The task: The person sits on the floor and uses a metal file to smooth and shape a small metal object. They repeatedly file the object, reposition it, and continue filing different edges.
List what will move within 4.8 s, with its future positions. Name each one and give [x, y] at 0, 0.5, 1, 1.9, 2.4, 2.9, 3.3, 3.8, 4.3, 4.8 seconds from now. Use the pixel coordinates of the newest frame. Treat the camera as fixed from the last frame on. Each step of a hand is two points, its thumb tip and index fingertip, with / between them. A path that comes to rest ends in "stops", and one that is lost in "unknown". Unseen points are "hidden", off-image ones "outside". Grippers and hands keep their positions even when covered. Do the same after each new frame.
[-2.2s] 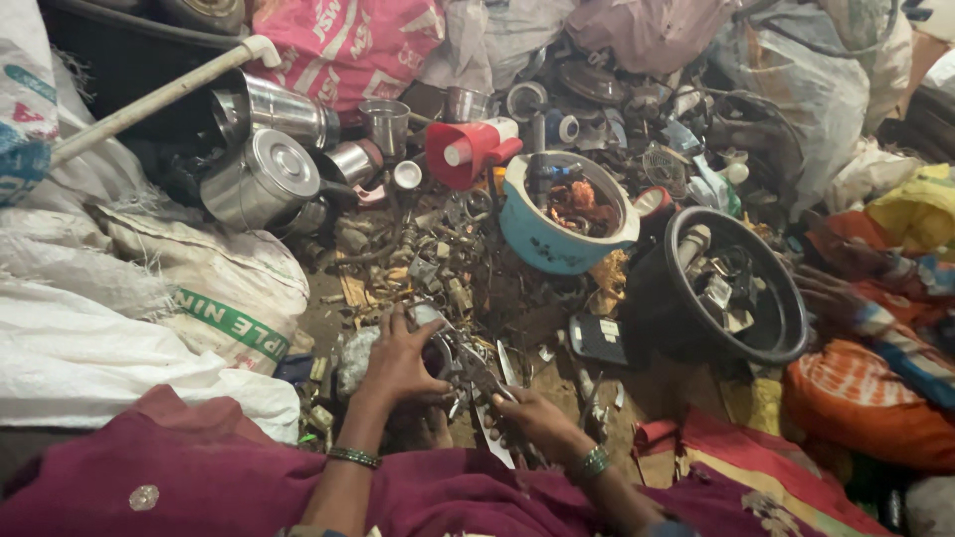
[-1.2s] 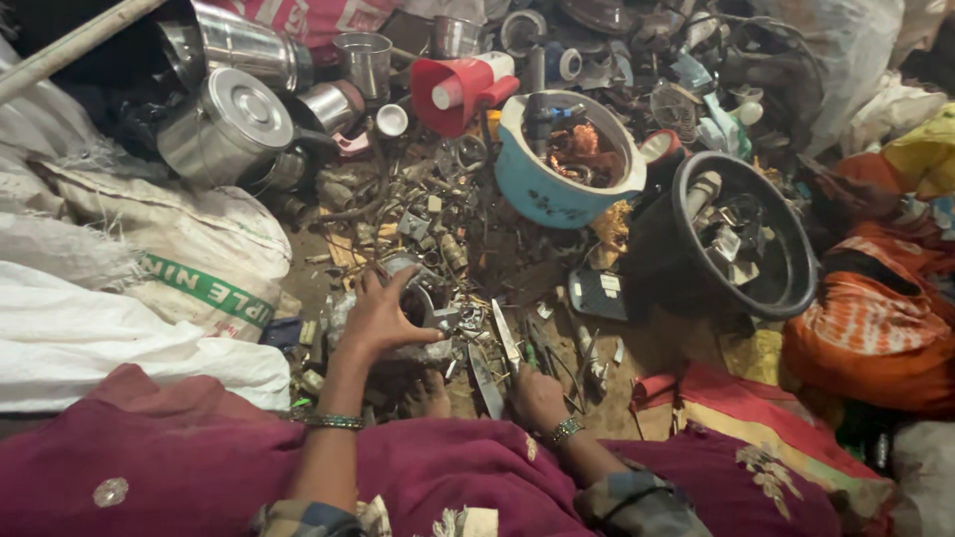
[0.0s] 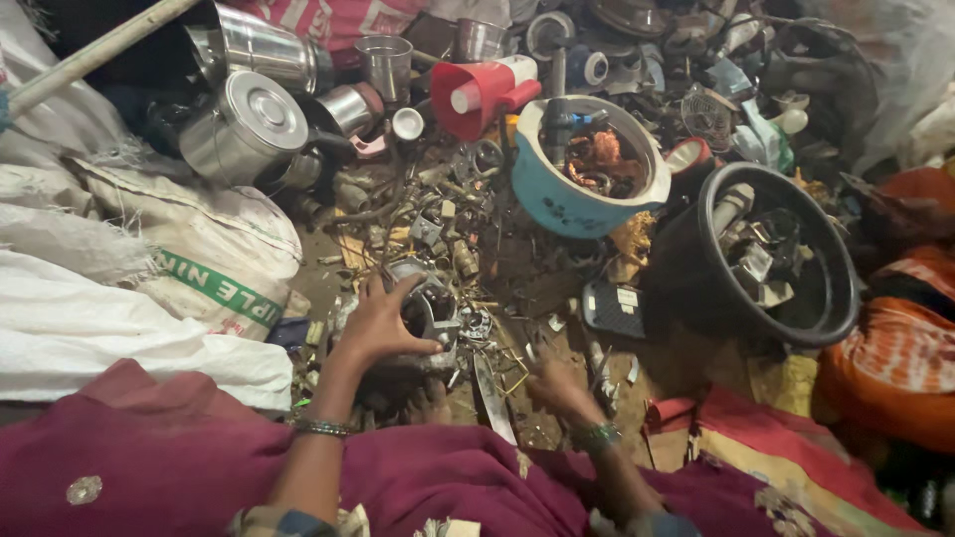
steel knife with metal handle: [534, 365] [518, 325] [532, 321] [515, 332] [484, 333] [487, 338] [482, 341] [485, 360] [488, 341] [480, 337]
left hand: [436, 356]/[421, 272] [438, 353]/[421, 272] [436, 352]/[419, 275] [439, 358]/[431, 280] stops
right hand: [533, 381]/[531, 362] [514, 388]/[512, 355] [517, 387]/[516, 357] [511, 394]/[509, 360] [520, 397]/[514, 358] [533, 388]/[517, 345] [544, 377]/[518, 335] [530, 386]/[510, 366] [516, 378]/[499, 363] [504, 399]/[498, 366]

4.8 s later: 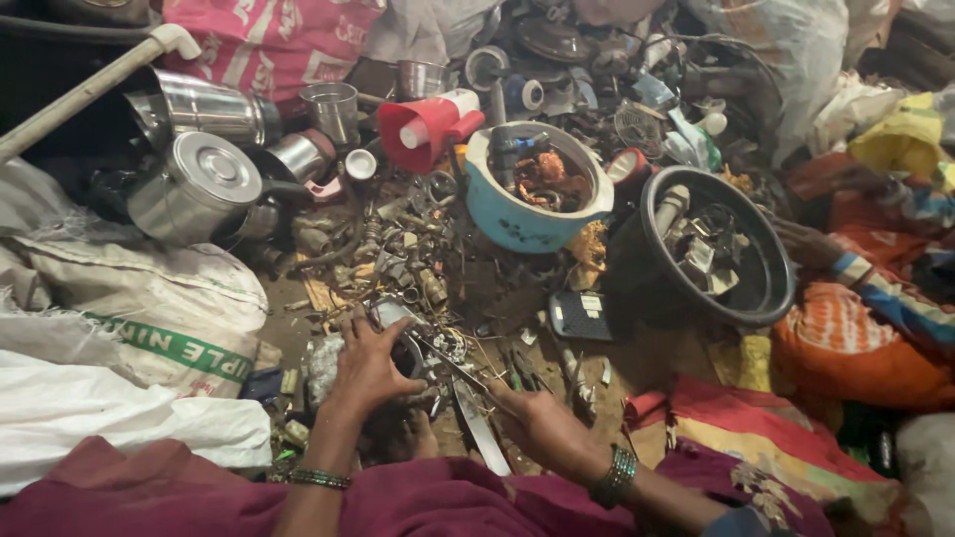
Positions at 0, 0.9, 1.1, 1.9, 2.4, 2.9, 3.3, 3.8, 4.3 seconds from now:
steel knife with metal handle: [467, 374] [469, 360] [463, 355] [499, 388] [478, 375] [476, 371] [474, 379] [466, 372] [479, 375]
right hand: [496, 418]/[486, 387] [528, 392]/[497, 359] [522, 397]/[491, 355] [526, 388]/[516, 400] [511, 411]/[499, 390] [515, 417]/[507, 380] [500, 418]/[491, 369] [518, 418]/[494, 380] [532, 417]/[504, 373]

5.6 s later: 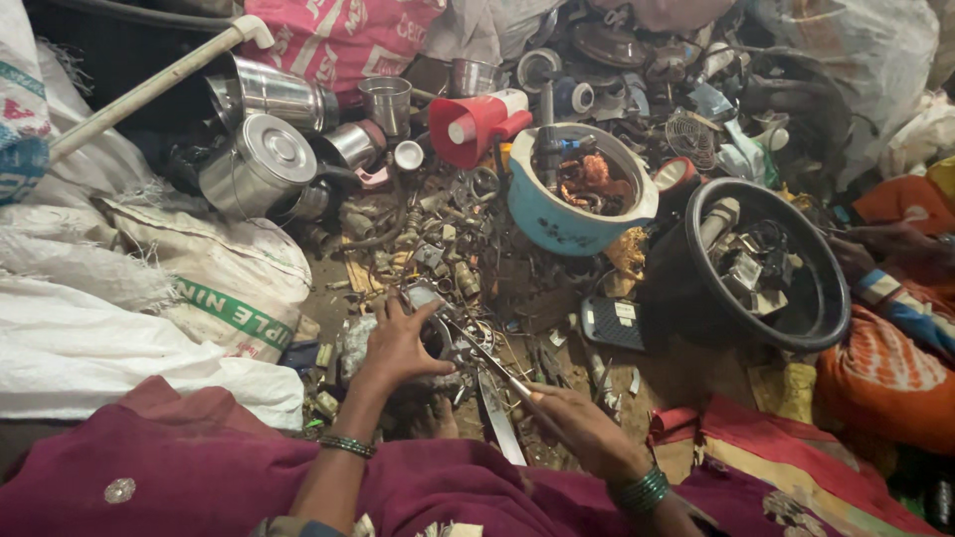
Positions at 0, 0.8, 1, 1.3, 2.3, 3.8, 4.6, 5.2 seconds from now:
steel knife with metal handle: [498, 368] [504, 371] [505, 373] [495, 381] [500, 373] [495, 368] [598, 363] [595, 409]
right hand: [536, 400]/[518, 386] [531, 417]/[525, 377] [528, 414]/[513, 382] [514, 419]/[499, 394] [520, 419]/[515, 366] [542, 411]/[517, 372] [598, 390]/[604, 389] [549, 398]/[554, 392]

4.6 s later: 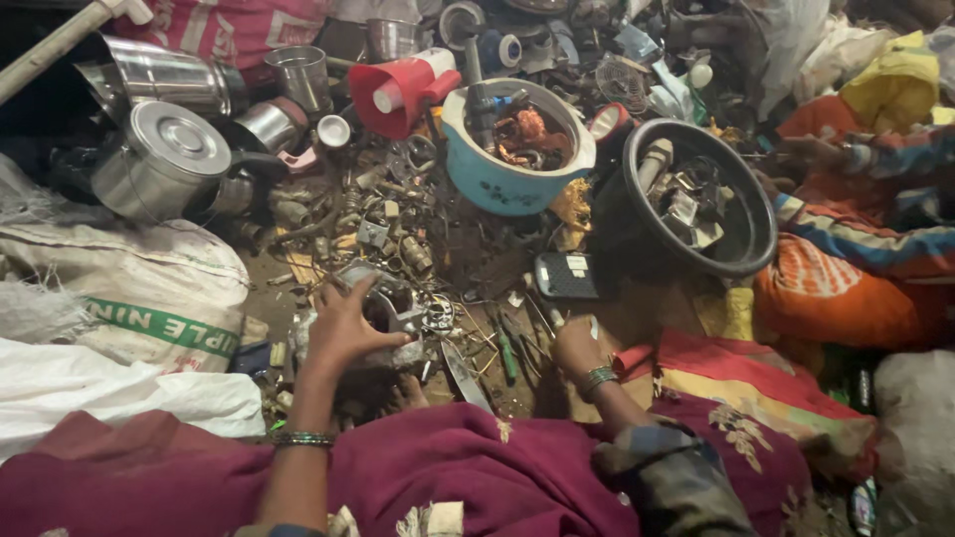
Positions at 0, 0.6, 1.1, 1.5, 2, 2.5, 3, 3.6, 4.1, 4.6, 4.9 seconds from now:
steel knife with metal handle: [552, 313] [555, 356] stops
green-handled screwdriver: [506, 349] [492, 340] [516, 279] [462, 331] [438, 393] [487, 352] [684, 402] hidden [523, 388] [477, 365] [434, 349]
right hand: [556, 339]/[561, 337] [511, 354]/[515, 347] [534, 316]/[532, 300] [532, 323]/[533, 314] [511, 328]/[516, 322] [521, 325]/[522, 309] [530, 337]/[523, 319] [513, 347]/[507, 329] [500, 350]/[493, 335] [501, 350]/[493, 338] [497, 348]/[488, 349]

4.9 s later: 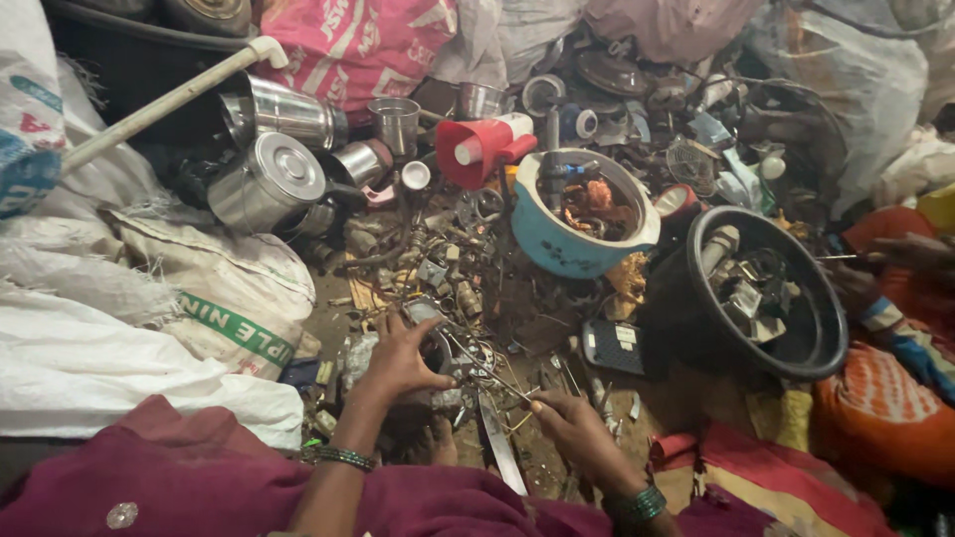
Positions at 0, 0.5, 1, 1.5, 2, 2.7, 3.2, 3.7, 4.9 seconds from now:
green-handled screwdriver: [519, 394] [518, 388] [514, 387] [514, 388] [507, 386] [501, 383] [506, 378] [522, 381] [513, 385]
right hand: [535, 404]/[525, 404] [534, 409]/[534, 397] [550, 413]/[536, 379] [522, 408]/[527, 380] [523, 412]/[511, 389] [546, 429]/[520, 382] [541, 416]/[523, 377] [537, 392]/[525, 372] [537, 414]/[521, 383]

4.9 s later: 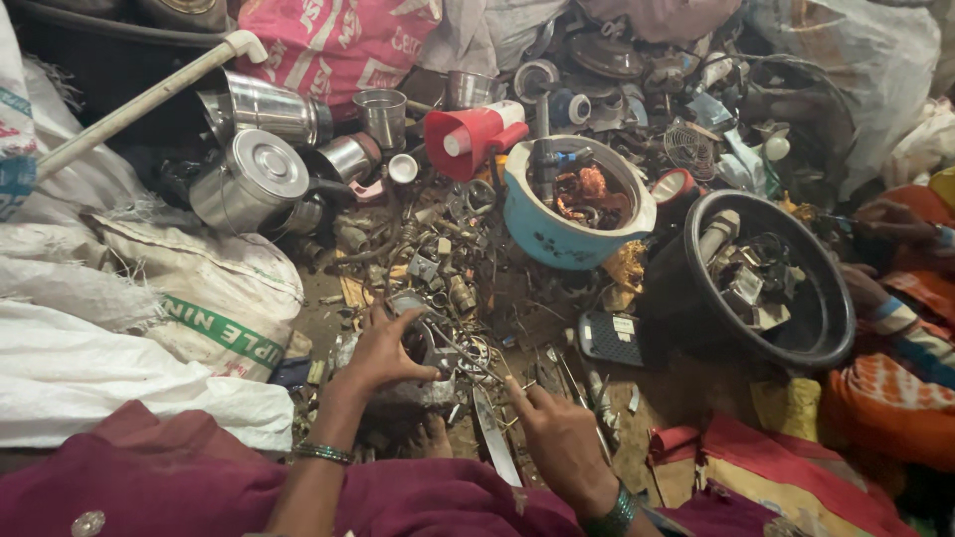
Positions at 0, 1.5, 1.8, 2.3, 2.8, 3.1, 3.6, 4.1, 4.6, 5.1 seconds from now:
right hand: [526, 411]/[510, 380] [519, 403]/[517, 377] [520, 410]/[516, 381] [519, 414]/[516, 380] [517, 408]/[516, 380] [509, 418]/[504, 383] [510, 408]/[501, 389] [536, 401]/[512, 363] [524, 391]/[514, 357] [534, 385]/[523, 373]

